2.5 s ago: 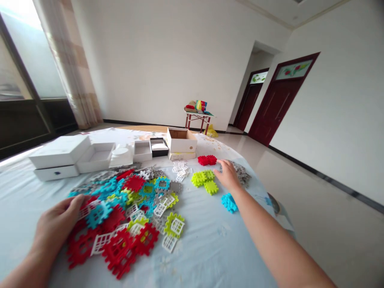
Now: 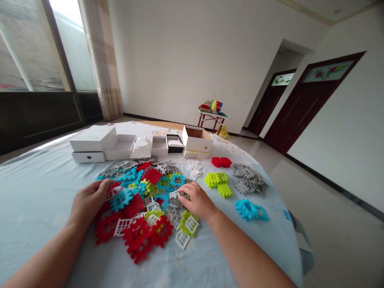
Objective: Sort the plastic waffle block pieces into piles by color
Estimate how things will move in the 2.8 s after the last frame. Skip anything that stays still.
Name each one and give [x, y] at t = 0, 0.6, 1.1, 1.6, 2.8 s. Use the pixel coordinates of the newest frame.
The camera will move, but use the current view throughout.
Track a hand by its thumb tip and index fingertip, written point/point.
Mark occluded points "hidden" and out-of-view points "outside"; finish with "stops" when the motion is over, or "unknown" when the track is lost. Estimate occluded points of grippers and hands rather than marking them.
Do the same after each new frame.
white window piece: [175, 195] [175, 196] [191, 172] hidden hidden
blue waffle frame piece: [178, 181] [178, 181] [178, 181] [177, 186] [200, 194]
right hand: [180, 197]/[177, 194] [176, 198]/[174, 193] [190, 171]/[191, 170] [179, 194]/[178, 186] [201, 195]/[201, 186]

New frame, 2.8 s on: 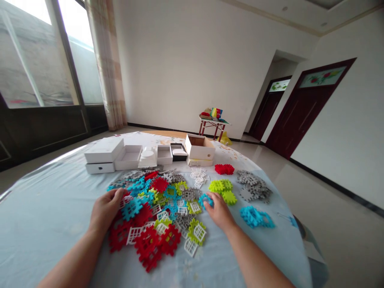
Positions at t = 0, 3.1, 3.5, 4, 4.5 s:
white window piece: [194, 206] [194, 206] [196, 208] [199, 200] [203, 174]
right hand: [207, 201]/[206, 193] [233, 193]/[231, 187] [196, 211]/[195, 205] [202, 197]/[198, 199] [208, 173]/[206, 167]

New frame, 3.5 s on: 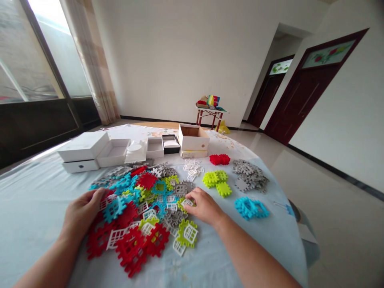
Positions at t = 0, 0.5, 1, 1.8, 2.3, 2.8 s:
white window piece: [188, 203] [190, 196] [194, 168] hidden hidden hidden
right hand: [186, 207]/[186, 201] [192, 192]/[189, 194] [200, 166]/[198, 160] [185, 208]/[182, 201] [186, 210]/[182, 203] [189, 203]/[188, 207]

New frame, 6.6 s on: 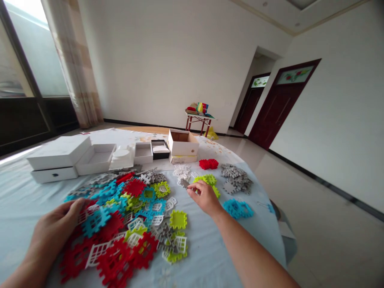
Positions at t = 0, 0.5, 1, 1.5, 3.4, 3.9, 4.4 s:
gray waffle piece: [184, 184] [238, 162] hidden hidden hidden hidden hidden
white arched window piece: [170, 204] [170, 204] [170, 204] [170, 205] [180, 181] hidden hidden
white window piece: hidden hidden hidden hidden [170, 210] [170, 208] [174, 200]
right hand: [189, 191]/[188, 189] [236, 163]/[235, 162] [198, 183]/[195, 182] [176, 209]/[168, 202] [183, 179]/[184, 176] [170, 214]/[168, 203] [176, 201]/[176, 201]

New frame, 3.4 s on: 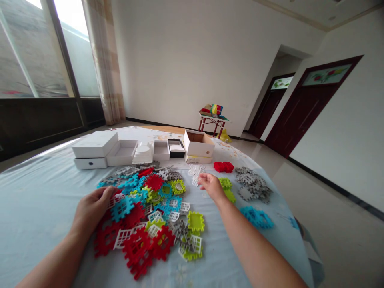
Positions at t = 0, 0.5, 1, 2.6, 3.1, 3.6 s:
white window piece: [185, 206] [185, 205] [189, 197] hidden hidden hidden
white window piece: [174, 216] [174, 216] [174, 216] [180, 200] [188, 194] [198, 179]
right hand: [199, 177]/[199, 175] [185, 210]/[184, 200] [192, 199]/[191, 198] [183, 201]/[182, 201] [193, 194]/[191, 195] [201, 176]/[199, 173]

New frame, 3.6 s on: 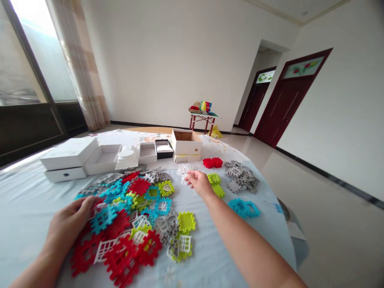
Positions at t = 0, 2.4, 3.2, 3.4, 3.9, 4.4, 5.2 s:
blue waffle frame piece: [163, 207] [193, 200] [250, 205] stops
lime green square waffle piece: [187, 222] [187, 222] [187, 222] [187, 222] [187, 222] [195, 208] [198, 186]
right hand: [188, 175]/[186, 173] [191, 208]/[192, 193] [251, 198]/[252, 189] [233, 195]/[231, 188] [203, 212]/[199, 214] [208, 204]/[204, 208] [205, 218]/[200, 221]

